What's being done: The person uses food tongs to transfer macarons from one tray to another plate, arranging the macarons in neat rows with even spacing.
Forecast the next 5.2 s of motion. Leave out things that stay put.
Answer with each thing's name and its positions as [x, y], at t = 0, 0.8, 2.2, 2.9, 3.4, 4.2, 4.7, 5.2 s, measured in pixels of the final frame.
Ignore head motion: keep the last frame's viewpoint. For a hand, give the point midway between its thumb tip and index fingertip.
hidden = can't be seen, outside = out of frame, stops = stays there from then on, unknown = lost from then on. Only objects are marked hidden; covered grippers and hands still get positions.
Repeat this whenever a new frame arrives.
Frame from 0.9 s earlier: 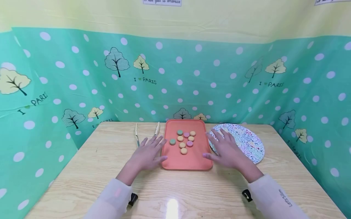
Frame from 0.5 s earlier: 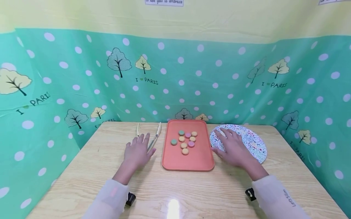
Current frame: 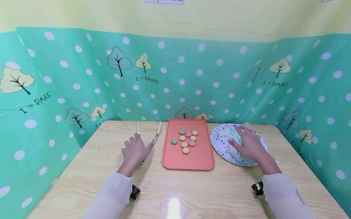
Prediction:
cream-tipped metal food tongs: [148, 137] [148, 137] [148, 138] [149, 137] [147, 132] [156, 132] [161, 140] [159, 143]
left hand: [141, 139] [146, 146] [145, 145] [145, 143] [143, 136] [150, 136] [153, 144] [149, 148]
right hand: [231, 134] [262, 133] [265, 147] stops

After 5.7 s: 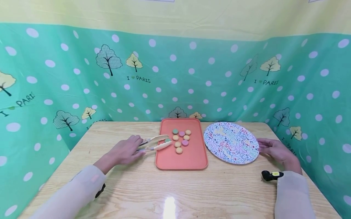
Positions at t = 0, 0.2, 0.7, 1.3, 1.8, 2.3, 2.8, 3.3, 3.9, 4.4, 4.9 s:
cream-tipped metal food tongs: [152, 145] [152, 145] [151, 144] [152, 145] [150, 145] [153, 142] [164, 139] [180, 139] [193, 139] [198, 136] [199, 136]
green macaron: [168, 140] [168, 140] [167, 140] [168, 142] [168, 141] [171, 137] [183, 134] [199, 134] [212, 136] [214, 133] [214, 133]
left hand: [141, 149] [141, 149] [141, 148] [140, 149] [141, 150] [142, 146] [156, 143] [172, 142] [186, 143] [190, 140] [191, 140]

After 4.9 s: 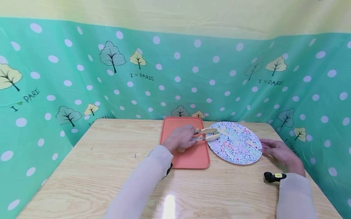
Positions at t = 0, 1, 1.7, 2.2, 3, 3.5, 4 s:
cream-tipped metal food tongs: [201, 136] [194, 134] [177, 136] [170, 144] [165, 150] [160, 151] [162, 151]
left hand: [193, 139] [186, 138] [169, 140] [162, 147] [157, 152] [150, 154] [152, 154]

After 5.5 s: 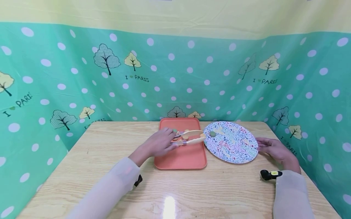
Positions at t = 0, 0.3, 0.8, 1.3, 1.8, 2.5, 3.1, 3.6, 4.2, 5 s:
cream-tipped metal food tongs: [184, 138] [193, 137] [205, 135] [207, 134] [206, 133] [206, 133] [204, 130] [192, 131] [173, 134] [157, 139]
yellow macaron: [202, 135] [212, 134] [222, 132] [223, 132] [220, 132] stops
left hand: [175, 142] [185, 139] [197, 135] [200, 134] [199, 134] [198, 134] [196, 132] [182, 134] [165, 137] [149, 142]

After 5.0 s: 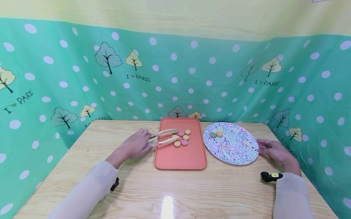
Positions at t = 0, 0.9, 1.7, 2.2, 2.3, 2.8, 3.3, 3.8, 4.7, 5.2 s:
cream-tipped metal food tongs: [158, 139] [156, 140] [157, 140] [158, 139] [158, 138] [163, 135] [171, 134] [179, 132] [200, 134] [209, 135]
yellow macaron: [175, 136] [175, 136] [175, 137] [176, 135] [177, 134] [181, 131] [189, 130] [198, 129] [218, 131] [225, 133]
left hand: [149, 142] [147, 144] [148, 143] [149, 142] [150, 141] [156, 138] [163, 135] [172, 135] [192, 137] [201, 137]

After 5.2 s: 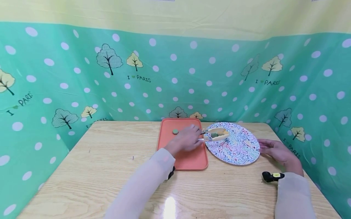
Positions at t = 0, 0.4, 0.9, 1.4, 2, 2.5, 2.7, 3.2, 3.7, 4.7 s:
cream-tipped metal food tongs: [210, 135] [213, 136] [213, 135] [212, 135] [210, 131] [196, 131] [190, 133] [177, 141] [165, 147] [158, 149]
left hand: [202, 137] [206, 137] [206, 136] [205, 137] [202, 133] [189, 134] [183, 135] [169, 144] [157, 150] [149, 152]

